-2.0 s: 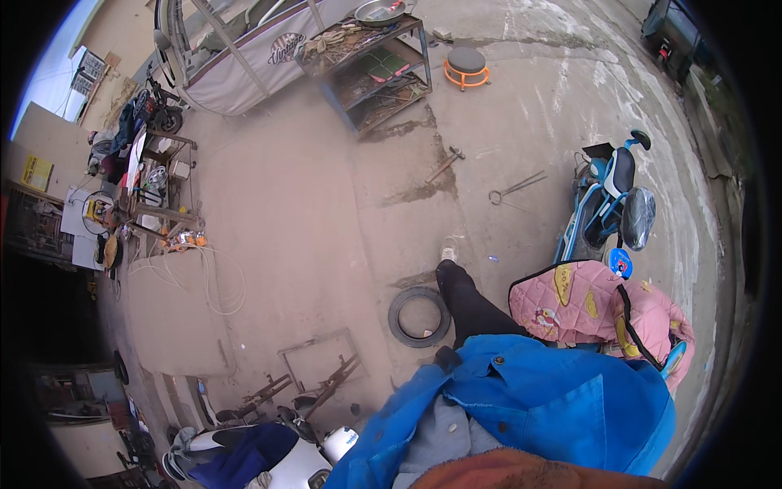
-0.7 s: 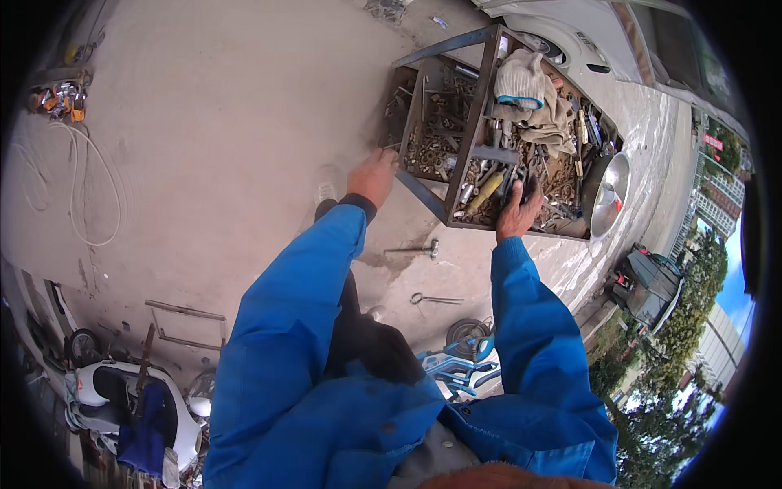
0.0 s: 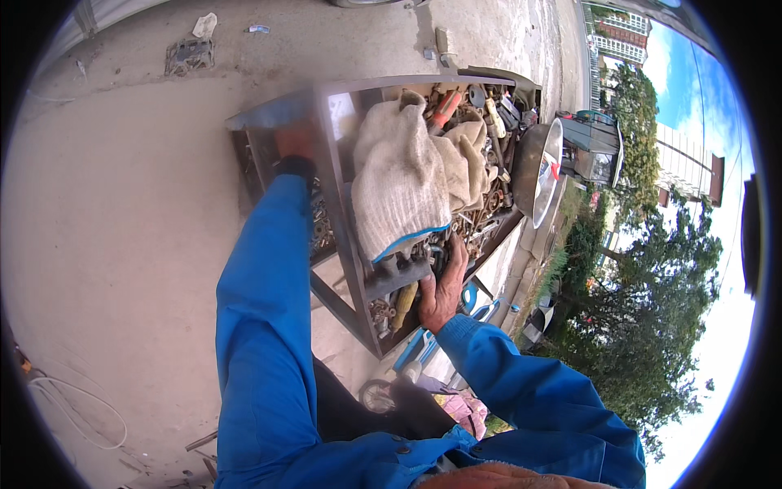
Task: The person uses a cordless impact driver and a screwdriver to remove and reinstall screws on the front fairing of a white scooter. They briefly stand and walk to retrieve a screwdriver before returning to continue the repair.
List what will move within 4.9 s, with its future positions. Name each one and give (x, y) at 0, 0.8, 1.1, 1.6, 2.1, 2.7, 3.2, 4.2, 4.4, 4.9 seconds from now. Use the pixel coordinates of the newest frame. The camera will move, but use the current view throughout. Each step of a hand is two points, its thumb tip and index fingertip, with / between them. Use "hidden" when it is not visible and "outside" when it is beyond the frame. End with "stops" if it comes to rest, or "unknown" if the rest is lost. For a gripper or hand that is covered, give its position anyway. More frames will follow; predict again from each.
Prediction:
black zip tie: hidden hidden (256, 366) (448, 463) (478, 471) (475, 461) (440, 481) outside outside outside
black zip tie: hidden hidden (247, 351) (413, 452) (463, 461) (474, 450) (460, 461) (423, 478) (416, 485) outside
left hand: (316, 116)/(316, 114) (254, 185)/(256, 181) (239, 338)/(231, 328) (417, 448)/(409, 447) (462, 458)/(462, 455) (472, 448)/(472, 443) (463, 460)/(463, 458) (422, 478)/(423, 478) (416, 485)/(416, 485) outside
right hand: (421, 274)/(455, 238) (399, 272)/(437, 237) (418, 369)/(426, 341) (413, 458)/(400, 457) (449, 479)/(446, 474) (455, 464)/(454, 461) (432, 481)/(429, 479) outside outside outside

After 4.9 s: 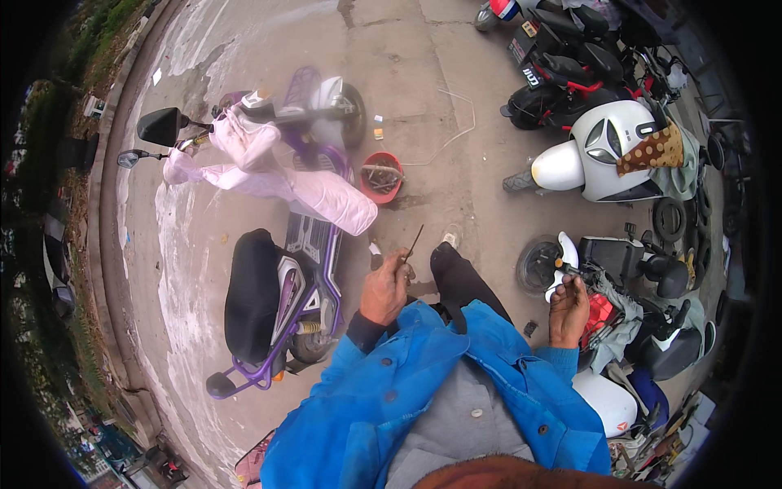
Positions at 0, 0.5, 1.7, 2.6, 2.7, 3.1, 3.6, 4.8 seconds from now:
black zip tie: (567, 274) outside outside (248, 86) (265, 94) (291, 115) (285, 112) (285, 112)
black zip tie: (412, 247) (378, 116) outside hidden hidden hidden (300, 115) (300, 114)
left hand: (406, 264)/(409, 252) (383, 123)/(380, 121) outside (279, 65)/(284, 71) (293, 79)/(300, 84) (322, 102)/(328, 108) stops
right hand: (581, 278)/(576, 276) outside/(513, 4) outside (249, 80)/(249, 82) (260, 90)/(261, 93) (284, 117)/(286, 119) (290, 114)/(291, 114) (293, 114)/(295, 118)

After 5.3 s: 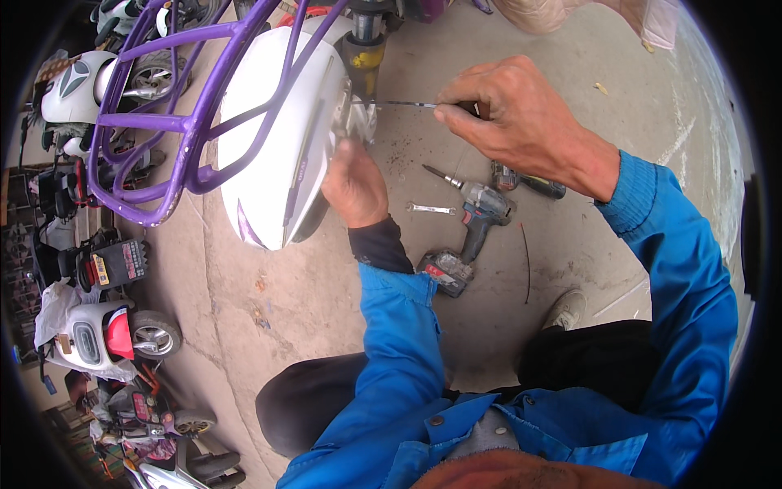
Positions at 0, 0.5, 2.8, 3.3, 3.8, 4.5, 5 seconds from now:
black zip tie: (409, 104) (402, 106) (365, 120) (366, 109) stops
left hand: (341, 142)/(337, 119) (340, 142)/(338, 117) (381, 143)/(381, 144) (376, 140)/(373, 137) (371, 139)/(370, 133) (376, 139)/(371, 131) (380, 136)/(378, 131)
right hand: (452, 111)/(452, 105) (444, 115)/(449, 107) (372, 119)/(373, 107) (380, 113)/(378, 104) stops

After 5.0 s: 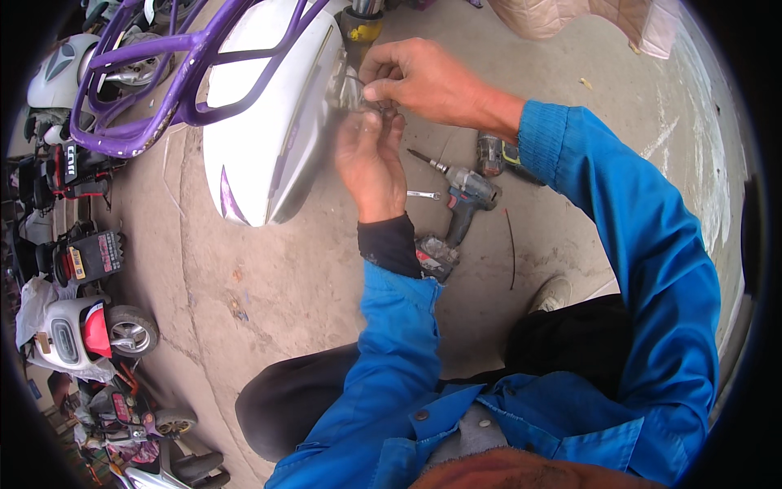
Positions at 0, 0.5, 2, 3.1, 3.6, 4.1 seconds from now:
black zip tie: (359, 83) (372, 92) (353, 98) stops
left hand: (370, 113)/(368, 108) (374, 111)/(369, 101) (343, 106)/(340, 97) (343, 99)/(333, 89) (338, 103)/(337, 98) (340, 107)/(333, 100)
right hand: (370, 90)/(371, 83) (402, 109)/(403, 97) (367, 108)/(380, 113) (366, 119)/(362, 121) (361, 100)/(363, 112) (362, 100)/(367, 115)

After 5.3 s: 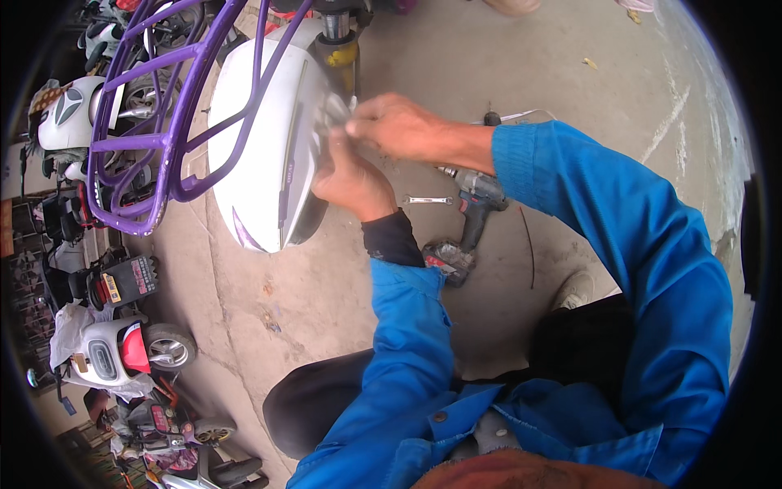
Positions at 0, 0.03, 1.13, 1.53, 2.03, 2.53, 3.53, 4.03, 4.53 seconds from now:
black zip tie: (338, 120) (338, 118) (338, 115) (330, 133) (328, 133) (330, 135) (342, 131) (354, 137) (366, 143)
grey and green cordless drill: (491, 119) (491, 119) (491, 119) (491, 119) (491, 119) (491, 119) (507, 149) (505, 147) (514, 98)
left hand: (335, 131)/(336, 123) (336, 129)/(337, 123) (336, 124)/(333, 119) (320, 138)/(316, 128) (320, 141)/(318, 125) (320, 144)/(329, 126) (338, 111)/(308, 106) (348, 108)/(323, 99) (339, 110)/(319, 108)
right hand: (350, 125)/(356, 134) (349, 124)/(356, 133) (341, 125)/(346, 142) (343, 128)/(350, 143) (337, 131)/(346, 145) (336, 134)/(337, 152) (529, 182)/(528, 164) (532, 168)/(518, 135) (510, 141)/(507, 116)

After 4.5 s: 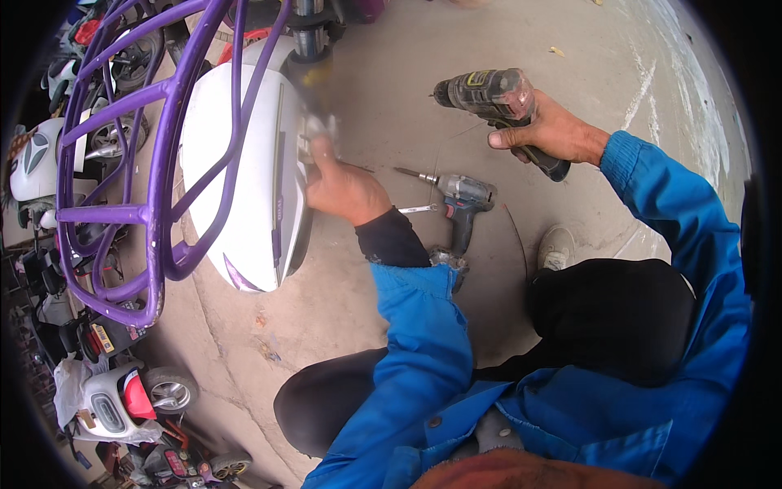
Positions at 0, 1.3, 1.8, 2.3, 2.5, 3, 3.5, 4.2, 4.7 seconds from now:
black zip tie: (352, 165) hidden hidden hidden hidden (337, 167) (293, 178) (291, 176) hidden
grey and green cordless drill: (501, 105) (415, 127) (412, 111) (414, 105) (412, 103) (449, 88) (424, 91) (430, 83) (426, 94)
left hand: (320, 133)/(298, 131) (302, 190)/(310, 172) (314, 169)/(315, 161) (321, 166)/(316, 162) (322, 168)/(310, 162) (307, 169)/(289, 149) (307, 176)/(286, 152) (306, 173)/(288, 149) (297, 173)/(293, 148)
right hand: (497, 147)/(489, 120) (435, 200)/(408, 157) (437, 190)/(400, 152) (430, 187)/(407, 140) (426, 189)/(405, 141) (435, 169)/(418, 135) (417, 175)/(393, 139) (415, 169)/(394, 137) (408, 171)/(394, 159)

